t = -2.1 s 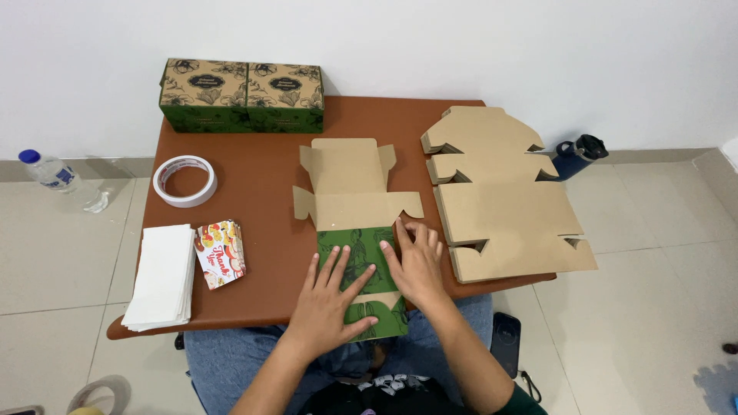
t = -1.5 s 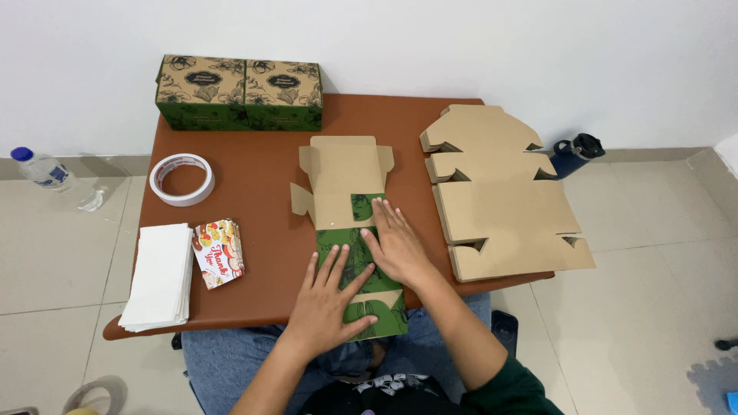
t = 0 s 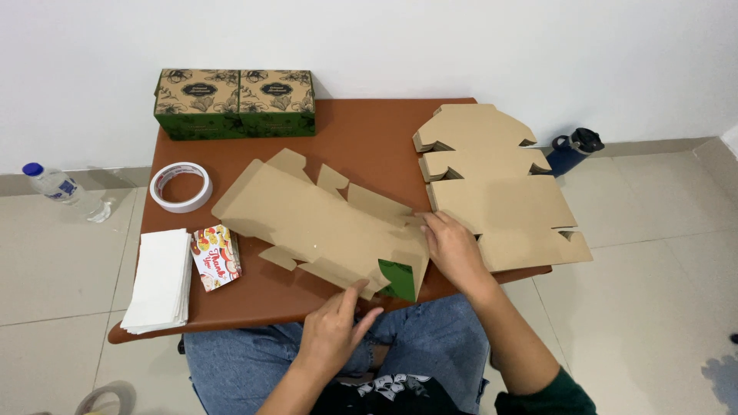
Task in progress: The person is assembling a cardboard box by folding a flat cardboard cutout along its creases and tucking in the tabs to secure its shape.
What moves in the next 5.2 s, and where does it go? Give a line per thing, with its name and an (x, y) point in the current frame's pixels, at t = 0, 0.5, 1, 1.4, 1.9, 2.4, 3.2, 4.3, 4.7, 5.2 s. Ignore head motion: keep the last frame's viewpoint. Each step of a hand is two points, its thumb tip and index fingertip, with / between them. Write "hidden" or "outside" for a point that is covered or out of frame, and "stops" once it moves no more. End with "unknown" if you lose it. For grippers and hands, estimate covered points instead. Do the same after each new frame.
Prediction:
green and brown floral cardboard box: (329, 231) (324, 215) (324, 211) (320, 206) (313, 200) (312, 198) (321, 206) (341, 212) (341, 206) (337, 201)
left hand: (376, 308)/(361, 280) (348, 266)/(348, 260) (349, 248)/(355, 247) (343, 240)/(352, 237) (338, 237)/(346, 242) (341, 239)/(354, 236) (316, 256)/(328, 262) (328, 316)/(338, 313) (337, 284)/(336, 279) (325, 270)/(323, 268)
right hand: (427, 229)/(420, 217) (433, 257)/(427, 235) (406, 274)/(393, 268) (390, 258)/(388, 252) (379, 254)/(378, 250) (367, 255)/(362, 256) (428, 237)/(424, 236) (382, 277)/(370, 269) (355, 253)/(359, 247) (358, 248)/(353, 246)

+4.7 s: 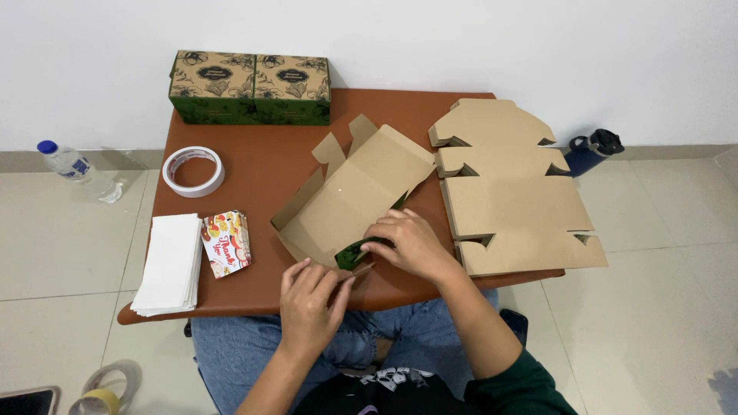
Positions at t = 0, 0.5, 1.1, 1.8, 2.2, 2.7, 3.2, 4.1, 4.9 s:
green and brown floral cardboard box: (354, 201) (350, 196) (348, 190) (347, 192) (349, 193) (351, 188) (350, 185) (360, 192) (359, 190)
left hand: (347, 280)/(346, 275) (336, 265)/(334, 263) (347, 251)/(338, 232) (340, 245)/(337, 250) (337, 242)/(335, 249) (345, 244)/(340, 250) (351, 245)/(345, 251) (323, 258)/(348, 240) (341, 237)/(342, 242)
right hand: (366, 249)/(370, 243) (369, 243)/(364, 242) (363, 240)/(354, 245) (399, 215)/(391, 213) (384, 224)/(379, 225) (365, 233)/(361, 237) (359, 239)/(355, 241) (367, 253)/(361, 242) (371, 253)/(362, 245)

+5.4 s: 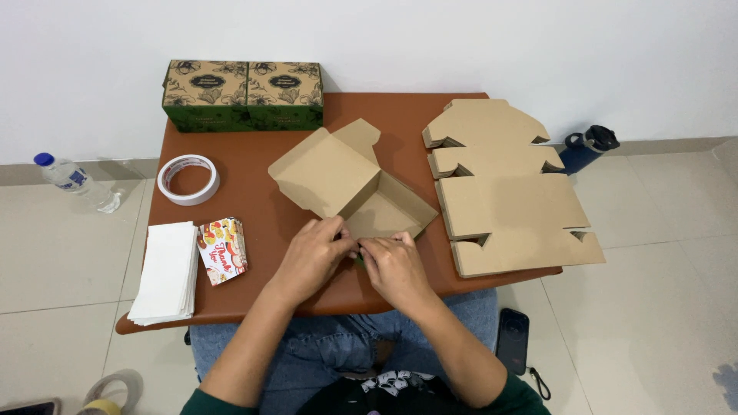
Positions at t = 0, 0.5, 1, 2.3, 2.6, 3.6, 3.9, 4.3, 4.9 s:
colorful thank-you card: (221, 251) (221, 251) (221, 251) (209, 248) (208, 250) (285, 293) (360, 243) (367, 231) (362, 233)
left hand: (349, 244)/(348, 252) (359, 261)/(354, 229) (337, 249)/(338, 235) (211, 302)/(207, 282) (212, 305)/(207, 283) (256, 290)/(262, 276) (338, 251)/(334, 217) (338, 223)/(345, 220) (302, 135)/(290, 147)
right hand: (367, 253)/(358, 247) (352, 261)/(353, 239) (362, 273)/(342, 265) (227, 279)/(215, 263) (226, 279)/(216, 264) (321, 306)/(300, 296) (396, 253)/(380, 244) (381, 214)/(362, 204) (414, 148)/(416, 161)

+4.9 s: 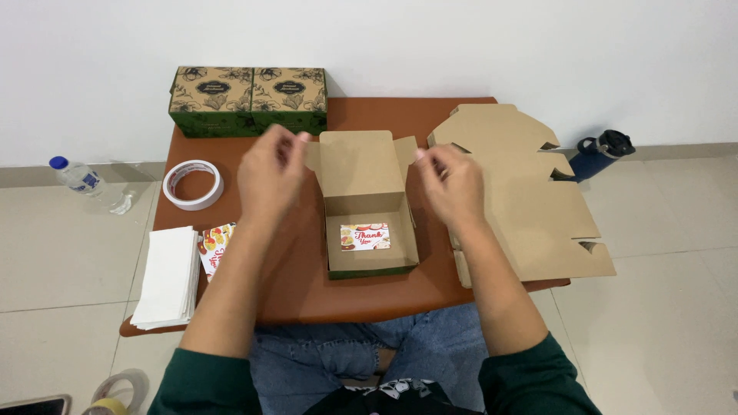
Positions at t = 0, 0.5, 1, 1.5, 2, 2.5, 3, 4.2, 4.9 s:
green and brown floral cardboard box: (366, 210) (367, 205) (370, 213) (377, 236) (375, 240) (372, 240) (371, 239) (374, 242) (377, 146)
left hand: (306, 139)/(295, 151) (306, 123)/(324, 147) (325, 187)/(324, 165) (337, 250)/(337, 212) (350, 289)/(350, 243) (350, 275)/(353, 247) (347, 273)/(354, 252) (348, 275)/(354, 258) (346, 174)/(342, 161)
right hand: (420, 153)/(422, 166) (413, 119)/(408, 134) (413, 187)/(424, 151) (411, 239)/(426, 201) (410, 281)/(411, 237) (408, 265)/(400, 249) (409, 261)/(403, 248) (406, 267)/(402, 255) (407, 172)/(401, 152)

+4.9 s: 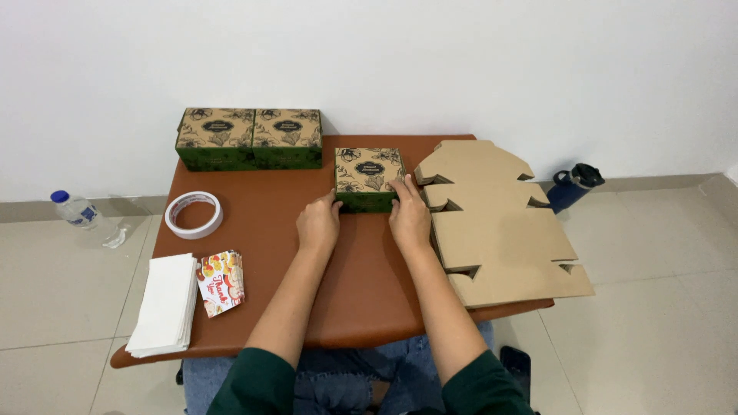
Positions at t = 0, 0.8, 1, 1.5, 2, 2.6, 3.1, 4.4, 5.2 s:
green and brown floral cardboard box: (369, 178) (358, 135) (358, 134) (361, 137) (353, 136) stops
flat cardboard box cutout with green printed side: (498, 219) (498, 219) (498, 219) (498, 219) (498, 219) (486, 216) (480, 216) (384, 263) (337, 245)
left hand: (339, 205)/(335, 192) (336, 171)/(332, 173) (338, 173)/(337, 165) (337, 180)/(336, 168) (367, 214)/(360, 192) (475, 297)/(471, 272) (471, 301)/(474, 275) (339, 347)/(349, 337) (301, 299)/(293, 286)
right hand: (397, 203)/(391, 184) (378, 169)/(381, 141) (373, 171)/(381, 139) (368, 178)/(394, 137) (369, 232)/(384, 207) (519, 285)/(516, 274) (529, 293)/(526, 273) (421, 325)/(415, 315) (379, 289)/(375, 264)

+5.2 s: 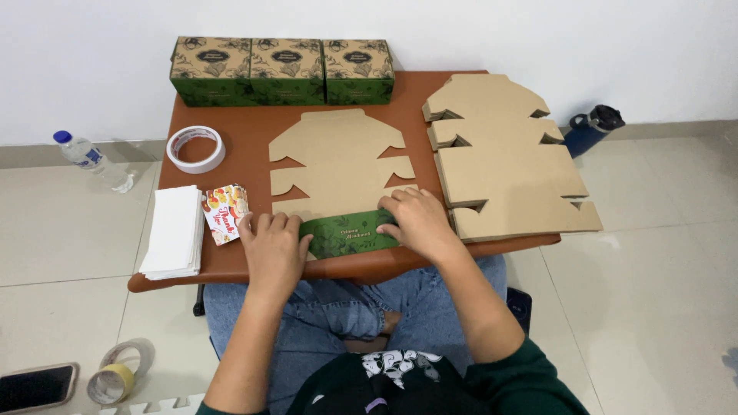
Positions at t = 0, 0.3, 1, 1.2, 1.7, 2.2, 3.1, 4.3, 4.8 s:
flat cardboard box cutout with green printed side: (343, 187) (344, 183) (340, 188) (339, 192) (346, 212) (349, 201) (350, 201) (362, 164) (351, 210)
left hand: (307, 239)/(298, 226) (311, 250)/(327, 229) (341, 273)/(313, 219) (328, 301)/(316, 225) (268, 289)/(292, 258) (292, 213)/(280, 195) (299, 220)/(307, 196) (283, 172)/(298, 161) (291, 242)/(303, 228)
right hand: (385, 230)/(381, 205) (378, 239)/(380, 211) (321, 297)/(315, 238) (368, 290)/(368, 221) (422, 265)/(406, 246) (396, 200)/(409, 169) (313, 239)/(310, 204) (416, 175)/(401, 152) (430, 230)/(399, 214)

